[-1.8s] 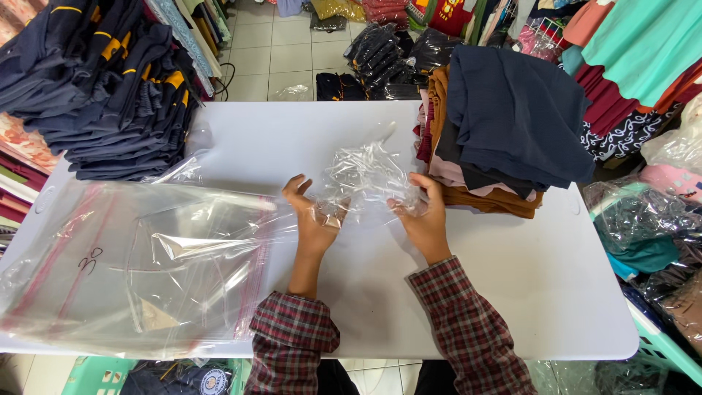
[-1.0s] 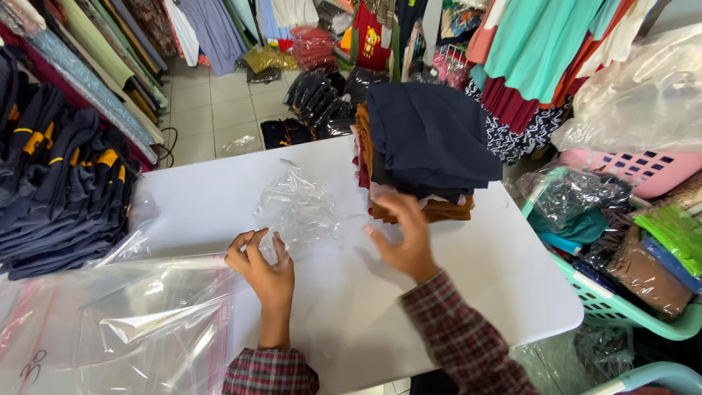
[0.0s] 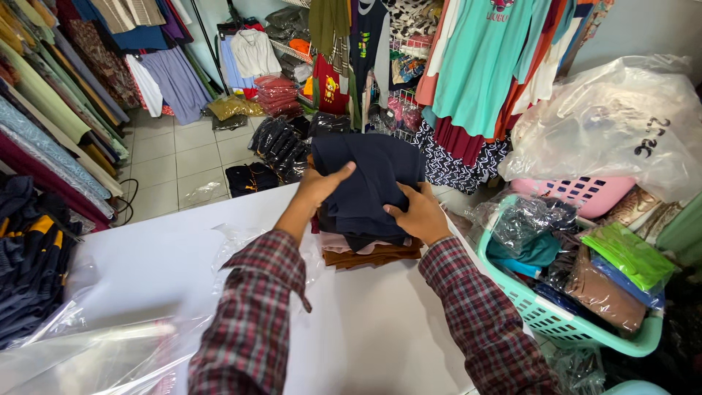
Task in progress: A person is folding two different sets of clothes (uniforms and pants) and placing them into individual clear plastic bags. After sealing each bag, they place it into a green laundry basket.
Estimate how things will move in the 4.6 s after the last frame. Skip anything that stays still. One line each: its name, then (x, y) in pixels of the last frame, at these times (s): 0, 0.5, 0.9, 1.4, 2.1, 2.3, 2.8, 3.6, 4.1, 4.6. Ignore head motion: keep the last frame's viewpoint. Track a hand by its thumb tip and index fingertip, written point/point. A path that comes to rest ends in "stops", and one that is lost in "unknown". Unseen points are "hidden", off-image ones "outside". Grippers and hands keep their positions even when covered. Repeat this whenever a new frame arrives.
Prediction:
clear plastic bag: (244, 250) (244, 250) (244, 250) (244, 250) (244, 250) (244, 250) (244, 250) (233, 306) (241, 292) (204, 311)
folded navy pants: (367, 181) (373, 180) (375, 180) (375, 183) (381, 179) (379, 186) (353, 290) (373, 351) (379, 364) (342, 390)
left hand: (358, 163)/(322, 172) (367, 172)/(328, 154) (369, 178)/(349, 149) (365, 162)/(338, 154) (356, 166)/(333, 153) (365, 175)/(346, 152) (340, 291)/(330, 243) (288, 355)/(257, 313) (205, 332)/(205, 330) (249, 318)/(245, 294)
right hand: (388, 208)/(396, 184) (390, 208)/(398, 185) (389, 207)/(398, 182) (442, 214)/(410, 242) (445, 165)/(409, 170) (402, 171)/(392, 170) (345, 258)/(359, 241) (368, 342)/(366, 317) (374, 360)/(368, 328) (339, 387)/(334, 343)

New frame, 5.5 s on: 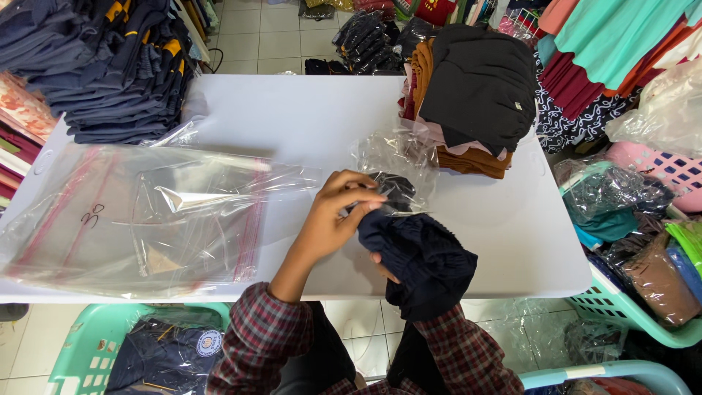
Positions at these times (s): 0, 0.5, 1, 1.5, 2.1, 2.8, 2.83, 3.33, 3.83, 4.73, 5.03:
clear plastic bag: (395, 170) (395, 170) (405, 173) (407, 177) (394, 189) (383, 186) stops
folded navy pants: (415, 248) (382, 234) (389, 238) (389, 221) (386, 208) (377, 207) (376, 208) (380, 207) (386, 209) (378, 214) (380, 207)
left hand: (379, 204)/(387, 198) (368, 205)/(362, 184) (390, 200)/(399, 186) (392, 231)/(405, 228) (388, 266)/(397, 239) (362, 243)/(320, 217) (361, 241)/(329, 224) (349, 243)/(342, 234) (350, 230)/(350, 260) (368, 207)/(359, 200) (364, 201)/(340, 189)
right hand: (374, 235)/(377, 220) (361, 217)/(373, 202) (359, 241)/(369, 209) (378, 201)/(377, 193) (385, 211)/(377, 196) (377, 176)/(373, 186) (380, 176)/(374, 186) (394, 192)/(392, 180) (396, 190)/(401, 179) (402, 191)/(405, 183) (416, 184)/(420, 178)

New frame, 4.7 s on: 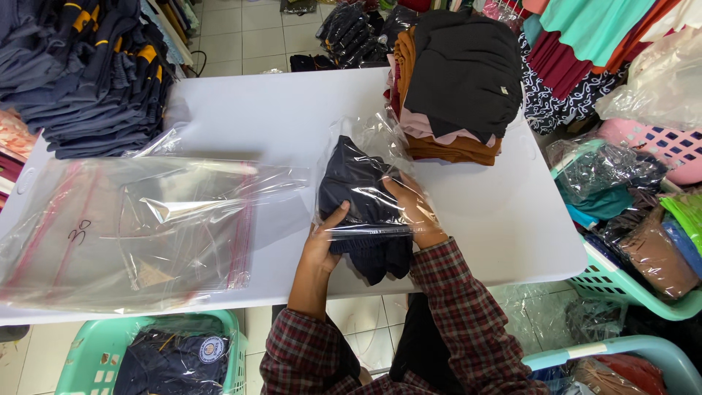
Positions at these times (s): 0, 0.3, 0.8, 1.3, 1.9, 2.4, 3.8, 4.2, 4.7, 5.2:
clear plastic bag: (367, 181) (370, 178) (363, 178) (361, 176) (356, 180) (354, 185) (355, 183) (353, 184) (351, 183) (357, 176)
folded navy pants: (364, 206) (366, 199) (361, 206) (359, 197) (350, 193) (353, 196) (355, 177) (350, 184) (349, 195) (355, 193)
left hand: (352, 200)/(344, 193) (349, 194)/(324, 183) (361, 192)/(318, 179) (351, 188)/(318, 170) (338, 193)/(336, 176) (354, 211)/(324, 172) (304, 173)/(299, 157) (288, 162)/(288, 157) (262, 166)/(278, 152) (322, 179)/(311, 177)
right hand: (388, 181)/(391, 173) (402, 173)/(405, 166) (385, 179)/(384, 155) (371, 184)/(381, 161) (362, 207)/(388, 178) (374, 259)/(369, 241) (397, 160)/(395, 141) (402, 145)/(395, 155) (440, 125)/(431, 112) (383, 187)/(396, 168)

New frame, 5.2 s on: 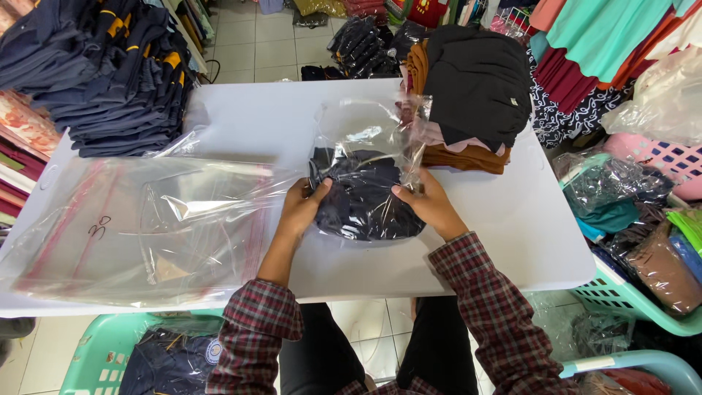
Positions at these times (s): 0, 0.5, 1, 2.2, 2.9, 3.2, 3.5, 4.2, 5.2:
clear plastic bag: (367, 179) (354, 204) (356, 199) (350, 202) (362, 220) (362, 217) (362, 215) (356, 214) (356, 214)
folded navy pants: (365, 195) (352, 213) (354, 208) (342, 208) (357, 221) (355, 219) (353, 217) (348, 216) (348, 215)
left hand: (334, 180)/(322, 180) (327, 221)/(298, 202) (322, 226)/(301, 205) (327, 239)/(293, 221) (320, 220)/(297, 206) (335, 206)/(325, 167) (327, 193)/(317, 168) (421, 227)/(395, 220) (417, 236)/(413, 242)
right hand: (392, 190)/(405, 172) (379, 231)/(403, 194) (377, 221)/(381, 182) (387, 226)/(384, 197) (400, 204)/(390, 193) (385, 209)/(400, 173) (381, 209)/(375, 196) (378, 201)/(364, 190) (348, 205)/(332, 184)

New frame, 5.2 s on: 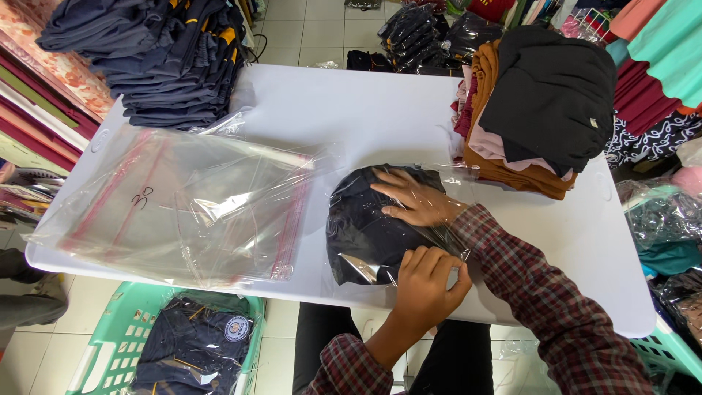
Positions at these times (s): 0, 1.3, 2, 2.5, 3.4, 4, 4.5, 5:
clear plastic bag: (395, 224) (393, 221) (391, 221) (390, 221) (392, 228) (389, 230) (379, 246) (386, 242)
folded navy pants: (386, 224) (384, 221) (383, 222) (382, 221) (386, 230) (381, 237) (375, 250) (384, 253)
left hand: (462, 262)/(456, 267) (414, 268)/(402, 244) (420, 278)/(408, 249) (423, 289)/(423, 269) (341, 191)/(334, 184) (383, 200)/(358, 180) (377, 196)/(363, 190) (359, 180)/(355, 183)
right hand: (386, 210)/(372, 186) (371, 198)/(353, 180) (368, 206)/(343, 189) (362, 216)/(340, 201) (459, 246)/(447, 212) (443, 248)/(475, 210) (436, 234)/(469, 203) (433, 213)/(454, 190)

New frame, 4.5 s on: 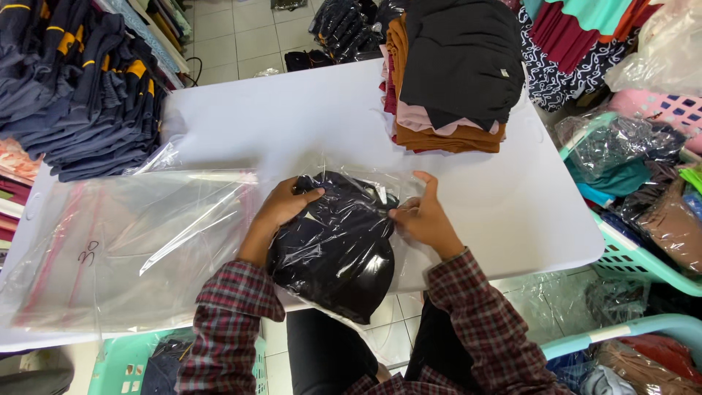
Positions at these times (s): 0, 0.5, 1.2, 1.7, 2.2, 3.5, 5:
clear plastic bag: (340, 239) (346, 234) (343, 232) (346, 233) (350, 226) (344, 230) (344, 231)
left hand: (325, 192)/(313, 189) (305, 181)/(303, 184) (274, 181)/(277, 179) (362, 161)/(368, 154) (390, 143)/(393, 145) (333, 127)/(339, 125) (274, 152)/(264, 148)
right hand: (392, 214)/(417, 177) (382, 195)/(400, 168) (401, 147)/(398, 147) (401, 147)/(398, 145) (396, 147)/(393, 145) (404, 145)/(399, 143) (410, 145)/(407, 143)

